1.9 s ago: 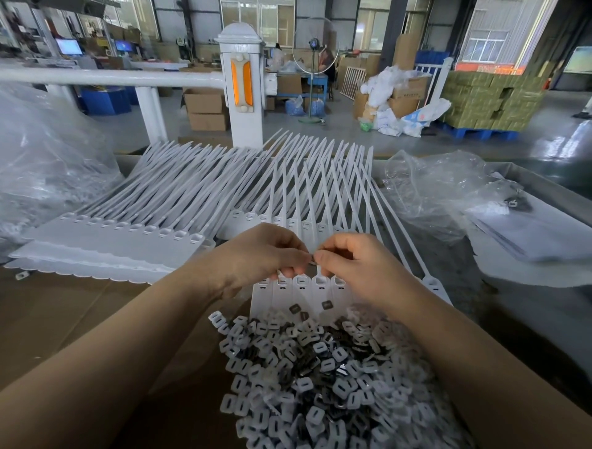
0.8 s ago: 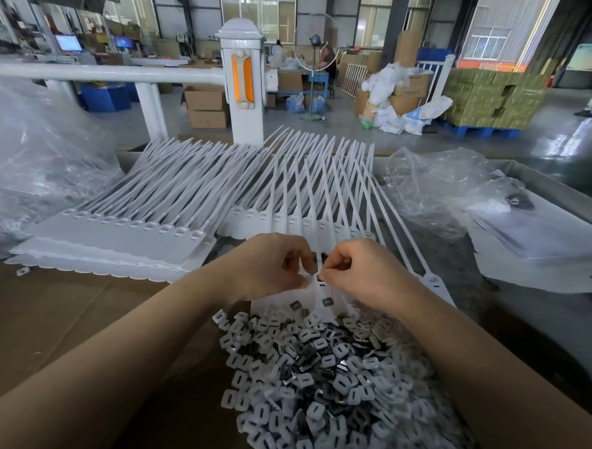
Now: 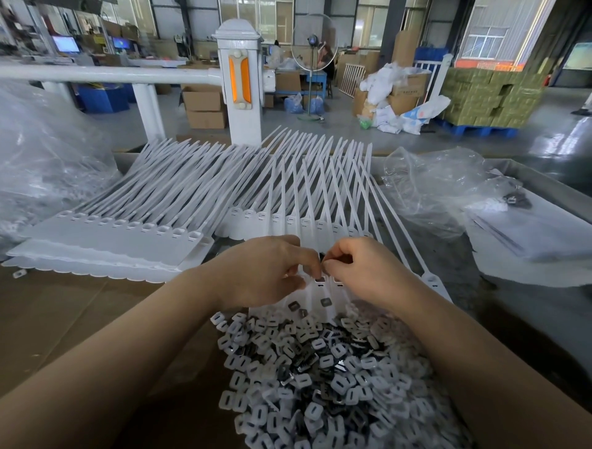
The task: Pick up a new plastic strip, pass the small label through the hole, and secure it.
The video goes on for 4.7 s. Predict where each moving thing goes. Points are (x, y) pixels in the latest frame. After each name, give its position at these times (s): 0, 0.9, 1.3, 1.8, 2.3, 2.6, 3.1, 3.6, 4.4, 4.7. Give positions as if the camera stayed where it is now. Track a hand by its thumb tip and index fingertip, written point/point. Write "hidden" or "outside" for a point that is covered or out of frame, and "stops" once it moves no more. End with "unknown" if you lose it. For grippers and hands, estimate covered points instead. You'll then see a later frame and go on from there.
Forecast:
small white slotted plastic cap: hidden (340, 284) (315, 250) (316, 248) (316, 244) (316, 248) (317, 261) (316, 276) (319, 278) hidden
left hand: (309, 282)/(325, 277) (339, 285)/(342, 287) (318, 249)/(316, 259) (310, 254)/(312, 255) (308, 242)/(311, 247) (312, 250)/(315, 257) (313, 260)/(313, 263) (308, 275)/(308, 273) (308, 269)/(327, 273) (312, 278)/(324, 280)
right hand: (322, 259)/(319, 262) (324, 250)/(322, 254) (323, 242)/(318, 245) (318, 238)/(319, 259) (317, 240)/(317, 244) (315, 247)/(317, 247) (316, 256)/(320, 260) (314, 267)/(320, 277) (329, 258)/(322, 260) (326, 257)/(321, 260)

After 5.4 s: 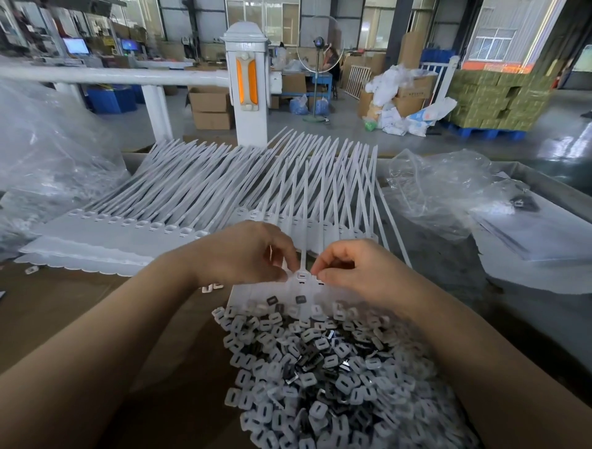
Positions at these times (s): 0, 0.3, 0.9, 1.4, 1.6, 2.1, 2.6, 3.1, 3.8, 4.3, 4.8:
small metal locking insert: hidden hidden hidden hidden hidden hidden (313, 280) (313, 282) (312, 279) (309, 283) (313, 265)
small metal locking insert: hidden hidden hidden hidden hidden hidden hidden (313, 283) (311, 281) (303, 292) (303, 292)
left hand: (289, 277)/(301, 272) (307, 297)/(306, 287) (307, 304)/(306, 302) (343, 338)/(353, 330) (339, 342)/(351, 331) (321, 294)/(324, 295) (309, 283)/(311, 277) (305, 295)/(311, 279) (309, 286)/(303, 290) (302, 277)/(297, 279) (309, 267)/(307, 270)
right hand: (314, 273)/(310, 273) (314, 271)/(310, 272) (316, 271)/(312, 271) (316, 268)/(315, 270) (316, 270)/(313, 271) (323, 262)/(315, 262) (310, 273)/(313, 276) (312, 279)/(314, 279) (307, 290)/(309, 271) (304, 291)/(308, 281) (313, 260)/(313, 262)

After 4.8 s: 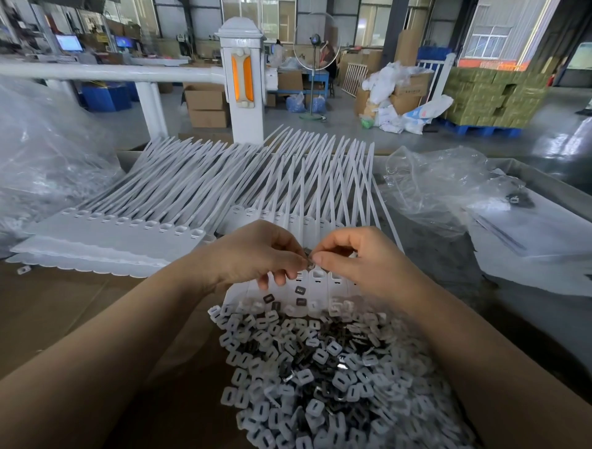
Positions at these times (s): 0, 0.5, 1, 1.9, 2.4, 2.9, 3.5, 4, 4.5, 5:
small metal locking insert: (310, 262) (313, 261) (316, 273) hidden hidden hidden hidden hidden hidden hidden
small white slotted plastic cap: hidden hidden hidden hidden (340, 305) (321, 249) (319, 244) (315, 256) (314, 272) (317, 274)
left hand: (305, 264)/(304, 268) (308, 265)/(308, 265) (301, 278)/(307, 273) (317, 285)/(332, 282) (333, 306)/(341, 299) (319, 255)/(318, 245) (310, 249)/(313, 248) (314, 255)/(311, 259) (307, 270)/(310, 268) (306, 270)/(319, 270)
right hand: (309, 257)/(310, 260) (315, 255)/(315, 261) (312, 264)/(319, 272) (320, 252)/(321, 257) (321, 249)/(320, 255) (322, 240)/(317, 253) (320, 239)/(317, 244) (314, 254)/(317, 258) (311, 262)/(320, 272) (311, 267)/(321, 268)

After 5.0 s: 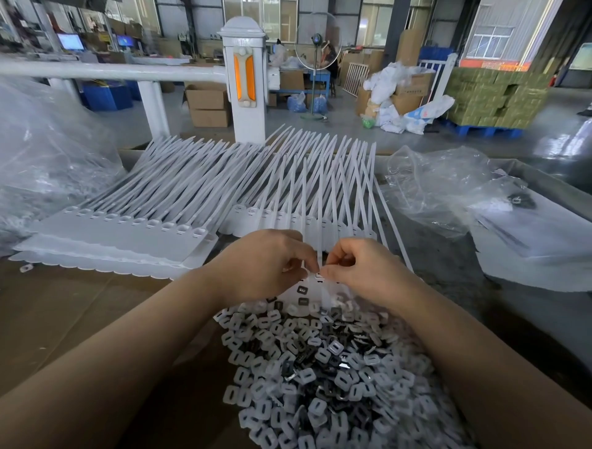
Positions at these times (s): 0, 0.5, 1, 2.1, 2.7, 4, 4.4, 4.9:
left hand: (307, 270)/(321, 269) (309, 268)/(334, 266) (316, 271)/(335, 272) (299, 266)/(319, 261) (305, 288)/(307, 286) (339, 310)/(341, 309) (344, 316)/(343, 312) (311, 255)/(314, 256)
right hand: (313, 266)/(323, 268) (324, 257)/(321, 259) (324, 255)/(321, 258) (324, 253)/(324, 259) (323, 253)/(323, 257) (324, 252)/(324, 258) (324, 252)/(324, 258) (325, 242)/(324, 242)

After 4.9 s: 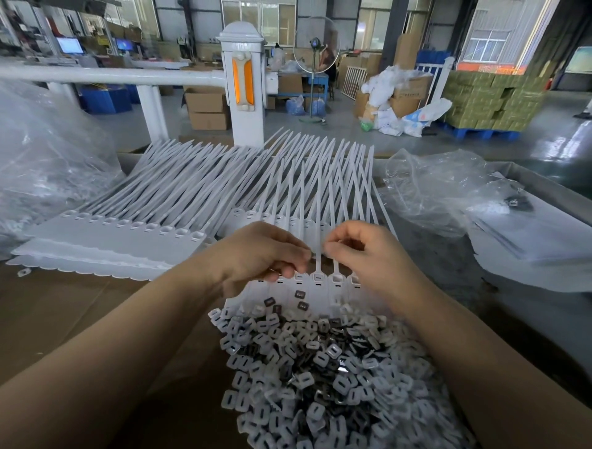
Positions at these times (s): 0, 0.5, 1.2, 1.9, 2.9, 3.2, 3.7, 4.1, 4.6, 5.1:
row of joined white plastic seal strips: (318, 230) (318, 230) (309, 236) (306, 238) (307, 237) (307, 235) (307, 234) (307, 232) (307, 236) (307, 237)
small metal locking insert: (309, 255) (308, 255) (331, 270) (321, 277) hidden hidden hidden hidden hidden hidden
small white slotted plastic cap: hidden hidden hidden hidden hidden (319, 280) (315, 261) (316, 262) (319, 275) (319, 277)
left hand: (309, 259)/(312, 260) (307, 257)/(309, 265) (300, 272)/(301, 256) (299, 272)/(301, 257) (318, 306)/(328, 298) (318, 281)/(319, 279) (311, 261)/(313, 261) (313, 261)/(315, 250) (309, 274)/(314, 270) (307, 274)/(318, 270)
right hand: (323, 245)/(322, 246) (309, 255)/(306, 250) (330, 265)/(329, 271) (315, 270)/(322, 278) (321, 266)/(323, 267) (321, 261)/(323, 265) (312, 259)/(315, 264) (314, 260)/(320, 265) (315, 265)/(324, 274) (314, 269)/(329, 277)

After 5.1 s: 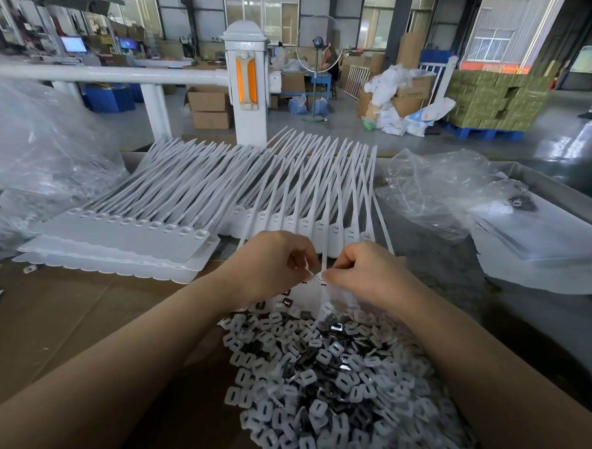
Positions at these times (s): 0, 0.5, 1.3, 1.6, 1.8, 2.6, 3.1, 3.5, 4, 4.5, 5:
row of joined white plastic seal strips: (310, 236) (310, 235) (310, 234) (311, 234) (310, 235) (309, 228) (311, 226) (310, 229) (298, 234) stops
small metal locking insert: hidden hidden hidden hidden hidden (319, 253) (317, 248) (321, 254) (330, 270) (328, 276) (329, 276)
left hand: (310, 273)/(321, 269) (315, 275)/(336, 268) (310, 279)/(336, 275) (324, 299)/(340, 286) (333, 326)/(342, 314) (317, 262)/(315, 255) (311, 249)/(313, 242) (315, 261)/(317, 252) (306, 281)/(309, 269) stops
right hand: (317, 268)/(332, 276) (330, 253)/(327, 258) (328, 252)/(326, 258) (330, 250)/(326, 257) (328, 250)/(328, 257) (326, 243)/(326, 245) (321, 243)/(318, 245) (326, 248)/(323, 254) (330, 263)/(332, 273) (328, 268)/(331, 276) (330, 267)/(331, 271)

